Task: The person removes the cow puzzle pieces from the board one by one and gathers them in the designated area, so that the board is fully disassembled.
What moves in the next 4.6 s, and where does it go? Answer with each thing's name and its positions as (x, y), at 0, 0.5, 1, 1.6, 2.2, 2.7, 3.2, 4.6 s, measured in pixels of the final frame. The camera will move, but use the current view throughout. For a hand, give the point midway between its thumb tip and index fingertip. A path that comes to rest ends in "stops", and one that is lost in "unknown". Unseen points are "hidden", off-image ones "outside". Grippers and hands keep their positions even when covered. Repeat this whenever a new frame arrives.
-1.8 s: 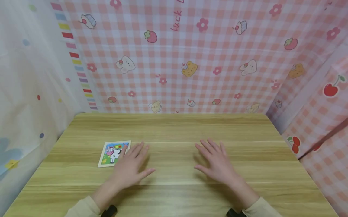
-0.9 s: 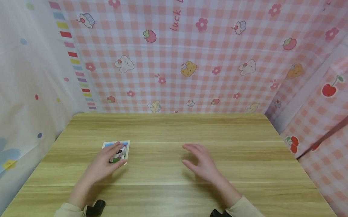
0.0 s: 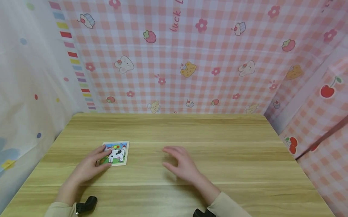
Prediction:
wooden cow puzzle board: (114, 154) (118, 154) (131, 155) (152, 156) (170, 156) (178, 157) stops
blue corner puzzle piece with cow head: (109, 146) (113, 147) (125, 148) (146, 148) (163, 148) (171, 148) stops
blue puzzle piece with yellow and green spot: (116, 146) (121, 147) (133, 148) (153, 148) (170, 148) (177, 149) (178, 149) hidden
blue corner puzzle piece with windmill: (123, 146) (128, 147) (140, 147) (160, 146) hidden hidden hidden hidden
left hand: (114, 156) (118, 157) (130, 158) (150, 157) (167, 157) (174, 159) (175, 159) unknown
right hand: (163, 155) (155, 150) (153, 143) (158, 140) (168, 140) (174, 141) (174, 142) (169, 147)

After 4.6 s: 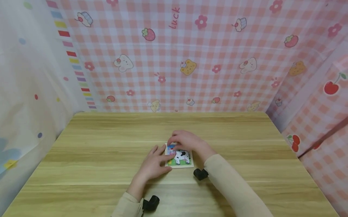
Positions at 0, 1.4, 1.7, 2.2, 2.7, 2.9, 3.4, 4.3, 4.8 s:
blue corner puzzle piece with cow head: (171, 147) (170, 147) (172, 146) (191, 144) (210, 141) (216, 141) (224, 141) stops
right hand: (169, 146) (169, 143) (171, 142) (189, 140) (207, 137) (213, 137) (220, 136) (218, 137) (220, 134)

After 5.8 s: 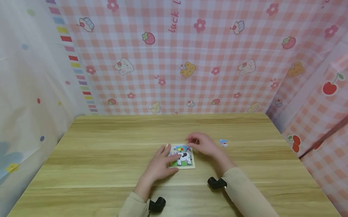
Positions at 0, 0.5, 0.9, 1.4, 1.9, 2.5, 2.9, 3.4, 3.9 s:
right hand: (185, 141) (176, 145) (174, 147) (174, 147) (174, 147) (175, 147) stops

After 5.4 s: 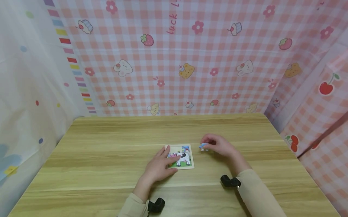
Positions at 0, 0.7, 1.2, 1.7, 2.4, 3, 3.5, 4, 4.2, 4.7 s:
blue puzzle piece with yellow and green spot: (203, 146) (222, 146) (231, 145) (232, 144) stops
right hand: (200, 144) (218, 143) (226, 142) (228, 140) (226, 139) (226, 139) (229, 136) (213, 137) (206, 139) (191, 144)

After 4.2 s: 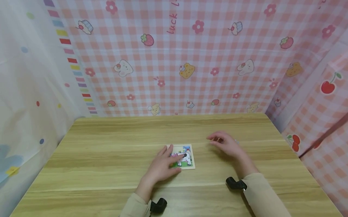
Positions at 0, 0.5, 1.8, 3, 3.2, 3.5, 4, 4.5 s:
right hand: (206, 139) (192, 144) (183, 149) (184, 149) (184, 149) (183, 146) (183, 146) (186, 144)

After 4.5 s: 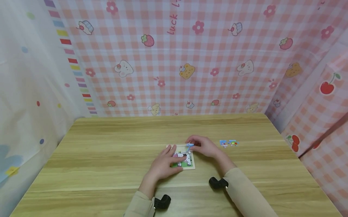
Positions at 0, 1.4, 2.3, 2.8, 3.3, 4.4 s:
blue corner puzzle piece with windmill: (190, 147) (232, 145) (243, 144) stops
right hand: (186, 144) (227, 141) (238, 139) (237, 138) (237, 138) (239, 136)

